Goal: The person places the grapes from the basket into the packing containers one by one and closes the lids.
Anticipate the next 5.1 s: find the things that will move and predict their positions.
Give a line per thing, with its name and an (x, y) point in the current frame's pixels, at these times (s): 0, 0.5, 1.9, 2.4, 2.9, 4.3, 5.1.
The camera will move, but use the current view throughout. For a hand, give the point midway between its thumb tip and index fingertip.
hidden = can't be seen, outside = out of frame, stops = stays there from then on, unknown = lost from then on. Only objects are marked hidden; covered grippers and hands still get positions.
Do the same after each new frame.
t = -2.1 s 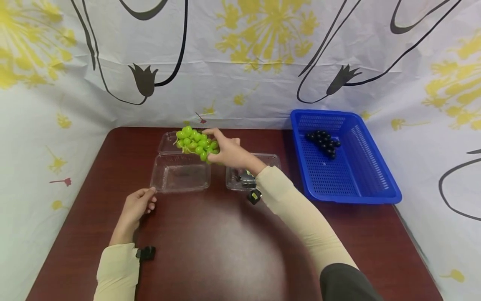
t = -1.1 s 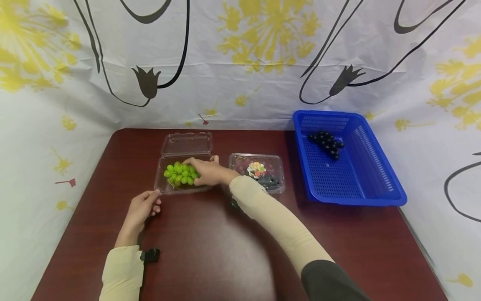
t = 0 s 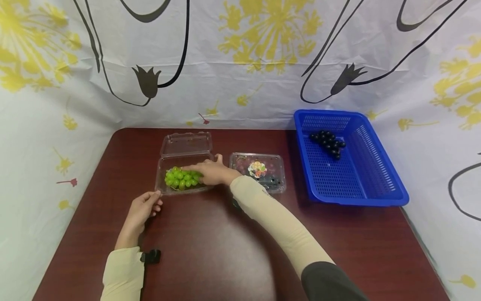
bunch of black grapes: (328, 142) (328, 142) (328, 142) (328, 142) (329, 140) (329, 125) (279, 106)
right hand: (194, 174) (200, 161) (346, 127) (350, 146) (345, 152) (344, 125) (298, 105)

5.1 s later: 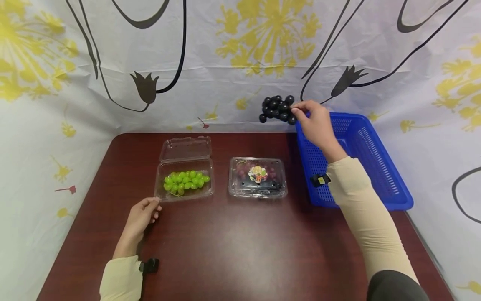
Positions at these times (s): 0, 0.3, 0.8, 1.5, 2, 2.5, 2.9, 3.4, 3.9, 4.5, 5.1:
bunch of black grapes: (278, 110) (246, 122) (199, 150) (181, 161) (169, 165) (182, 165) (185, 165) (178, 166) stops
right hand: (298, 108) (264, 121) (214, 146) (191, 159) (181, 161) (198, 161) (201, 157) (182, 166) (187, 168) (191, 169) (192, 172)

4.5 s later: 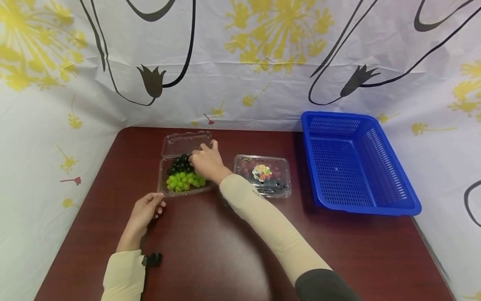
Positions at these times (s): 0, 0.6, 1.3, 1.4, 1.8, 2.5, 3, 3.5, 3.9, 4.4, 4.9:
right hand: (195, 165) (196, 168) (191, 165) (191, 162) (208, 144) (212, 146) (213, 149) (219, 149) (216, 147) (214, 162) (218, 183)

